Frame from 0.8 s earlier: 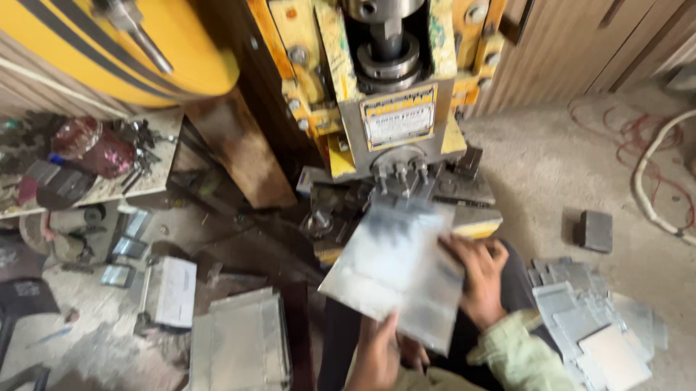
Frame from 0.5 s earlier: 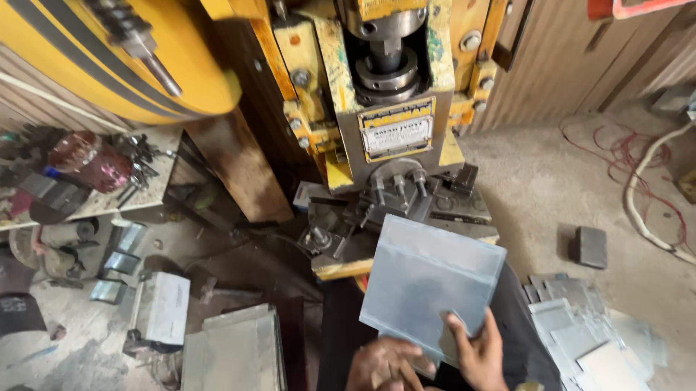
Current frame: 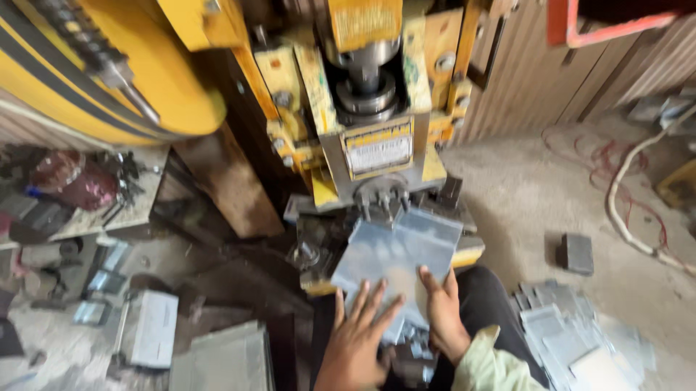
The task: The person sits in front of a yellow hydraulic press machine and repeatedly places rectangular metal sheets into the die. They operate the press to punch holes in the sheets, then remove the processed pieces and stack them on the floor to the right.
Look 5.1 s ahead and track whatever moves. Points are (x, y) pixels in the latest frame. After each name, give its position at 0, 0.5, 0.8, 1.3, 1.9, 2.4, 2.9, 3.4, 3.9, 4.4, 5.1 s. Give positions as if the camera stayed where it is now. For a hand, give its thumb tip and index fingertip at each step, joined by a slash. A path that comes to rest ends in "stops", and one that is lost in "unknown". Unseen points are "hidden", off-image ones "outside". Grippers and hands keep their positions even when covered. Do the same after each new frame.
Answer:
notched metal sheet: (396, 266) (405, 284) (392, 313) (391, 278) (494, 299) hidden hidden hidden (574, 352) stops
rectangular metal sheet: (221, 367) (221, 367) (221, 367) (221, 367) (221, 367) (221, 367) outside (149, 384) (364, 304) (377, 274) (376, 298)
left hand: (393, 347)/(399, 296) (373, 329)/(395, 313) (379, 366)/(374, 341) (380, 313)/(384, 298) (345, 332)/(338, 315) (274, 347)/(262, 335) (269, 350)/(257, 338) (244, 378)/(239, 369) (312, 338)/(297, 335) (378, 356)/(382, 323) (375, 360)/(367, 342)
right hand: (424, 269)/(429, 254) (456, 282)/(431, 273) (425, 333)/(427, 320) (430, 271)/(424, 263) (539, 351)/(543, 330) (457, 338)/(457, 329) (436, 337)/(428, 325) (403, 354)/(396, 355) (411, 362)/(408, 342) (427, 296)/(424, 280) (423, 335)/(425, 316)

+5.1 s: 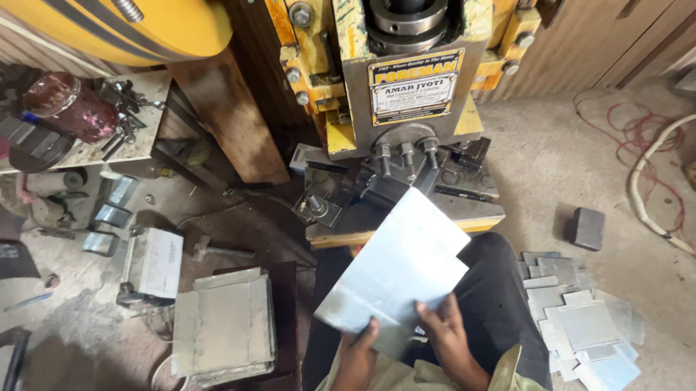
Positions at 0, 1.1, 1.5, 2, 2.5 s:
rectangular metal sheet: (394, 272) (401, 265) (432, 279) (425, 234) (431, 281)
left hand: (377, 324)/(369, 305) (392, 305)/(386, 271) (409, 365)/(407, 297) (400, 284)/(416, 262) (386, 318)/(390, 303)
right hand: (428, 304)/(431, 284) (448, 276)/(457, 241) (444, 295)/(448, 282) (441, 234)/(443, 222) (466, 276)/(441, 265)

